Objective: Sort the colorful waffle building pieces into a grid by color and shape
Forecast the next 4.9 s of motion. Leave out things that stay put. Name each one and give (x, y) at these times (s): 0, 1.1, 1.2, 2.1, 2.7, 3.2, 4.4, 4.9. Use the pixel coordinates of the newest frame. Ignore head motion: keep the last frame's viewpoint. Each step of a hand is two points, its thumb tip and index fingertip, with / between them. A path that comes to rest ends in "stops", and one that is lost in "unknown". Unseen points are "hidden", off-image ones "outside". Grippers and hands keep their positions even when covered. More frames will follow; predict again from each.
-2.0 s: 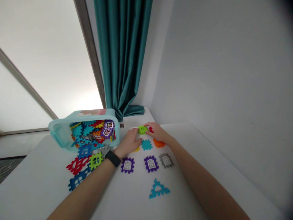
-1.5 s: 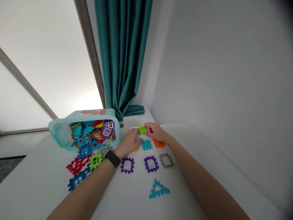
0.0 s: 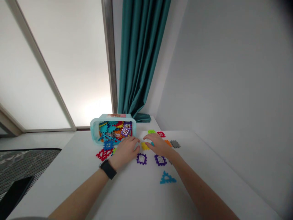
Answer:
red triangular waffle piece: (102, 155) hidden hidden (104, 155) (97, 157) (106, 156) (114, 154) (113, 158)
left hand: (138, 147)/(140, 144) (114, 160)/(116, 150) (114, 160)/(115, 151) (100, 155)/(102, 155) (98, 164)/(97, 159) (103, 164)/(99, 161) (108, 160)/(111, 157) (106, 151)/(108, 155)
right hand: (146, 143)/(143, 141) (122, 160)/(117, 152) (122, 160)/(116, 154) (124, 159)/(121, 153) (124, 159)/(120, 153) (124, 158)/(119, 152) (124, 157)/(119, 157) (121, 160)/(117, 158)

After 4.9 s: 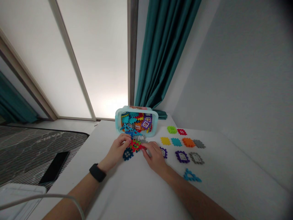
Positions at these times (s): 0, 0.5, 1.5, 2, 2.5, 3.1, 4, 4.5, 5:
red triangular waffle piece: (136, 146) (136, 149) (135, 149) (136, 147) (138, 145) (144, 148) (197, 176) (212, 180) (214, 180)
left hand: (130, 139)/(132, 143) (131, 140)/(132, 144) (133, 145)/(133, 148) (134, 148)/(134, 144) (135, 148)/(135, 146) (140, 154)/(141, 150) (186, 182)/(190, 173) (192, 197)/(199, 185) (190, 195)/(198, 184)
right hand: (144, 149)/(140, 146) (140, 153)/(139, 150) (143, 150)/(139, 146) (142, 148)/(141, 146) (145, 146)/(144, 144) (152, 149)/(150, 147) (205, 180)/(202, 176) (222, 185)/(217, 180) (218, 195)/(205, 181)

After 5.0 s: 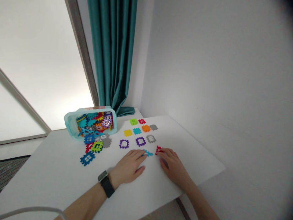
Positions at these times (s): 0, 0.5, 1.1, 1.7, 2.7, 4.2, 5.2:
dark blue square waffle piece: (87, 158) (87, 158) (87, 158) (87, 158) (84, 158) (92, 155) (93, 155)
left hand: (144, 169)/(149, 158) (144, 168)/(149, 158) (143, 168)/(149, 158) (136, 160)/(141, 152) (86, 159)/(87, 148) (87, 159)/(90, 155) (91, 164)/(90, 150)

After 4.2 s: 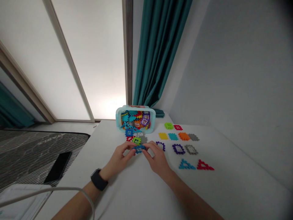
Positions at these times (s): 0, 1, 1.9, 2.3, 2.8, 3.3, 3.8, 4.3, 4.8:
dark blue square waffle piece: (139, 149) (139, 149) (140, 148) (140, 150) (139, 146) (137, 145) (138, 146) (142, 146) (167, 146)
left hand: (135, 151)/(136, 148) (135, 156)/(136, 143) (135, 154)/(137, 144) (134, 154)/(139, 143) (137, 156)/(135, 143) (135, 152)/(134, 141) (136, 152)/(135, 143) (141, 153)/(139, 143) (167, 153)/(163, 144)
right hand: (143, 151)/(141, 149) (143, 148)/(142, 141) (143, 147)/(142, 141) (143, 146)/(146, 146) (142, 147)/(146, 149) (144, 152)/(141, 146) (143, 152)/(139, 147) (147, 151)/(143, 146) (172, 153)/(169, 147)

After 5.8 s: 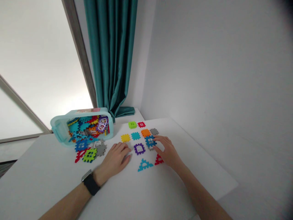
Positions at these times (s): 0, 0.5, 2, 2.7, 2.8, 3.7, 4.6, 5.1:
dark blue square waffle piece: (151, 141) (153, 127) (149, 124) stops
purple waffle piece with white window: (123, 151) (123, 151) (123, 151) (123, 151) (123, 151) (123, 151) (121, 152) (101, 167)
left hand: (128, 156)/(131, 154) (128, 157)/(131, 155) (129, 156)/(132, 155) (128, 157)/(131, 155) (127, 156)/(131, 154) (92, 167)/(97, 163) (88, 171)/(93, 167) (88, 169)/(96, 163)
right hand: (154, 146)/(153, 142) (156, 130)/(154, 127) (152, 126)/(150, 125) (152, 125)/(150, 124) (151, 126)/(148, 126) (120, 150)/(117, 148) (123, 157)/(119, 152) (103, 175)/(93, 171)

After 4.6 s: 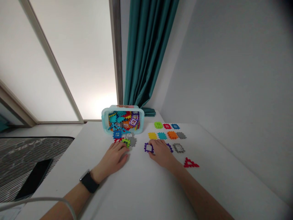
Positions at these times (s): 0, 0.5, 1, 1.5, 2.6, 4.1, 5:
purple waffle piece with white window: (149, 148) (137, 154) (135, 152) (135, 151) (135, 152) (138, 153) (144, 149)
left hand: (126, 155)/(129, 153) (133, 152)/(134, 150) (132, 152)/(132, 149) (133, 156)/(132, 146) (131, 150)/(131, 154) (134, 163)/(133, 148) (143, 156)/(140, 146)
right hand: (151, 151)/(149, 147) (141, 160)/(136, 155) (140, 159)/(137, 154) (141, 157)/(138, 155) (139, 152)/(139, 154) (143, 161)/(139, 151) (150, 155)/(146, 150)

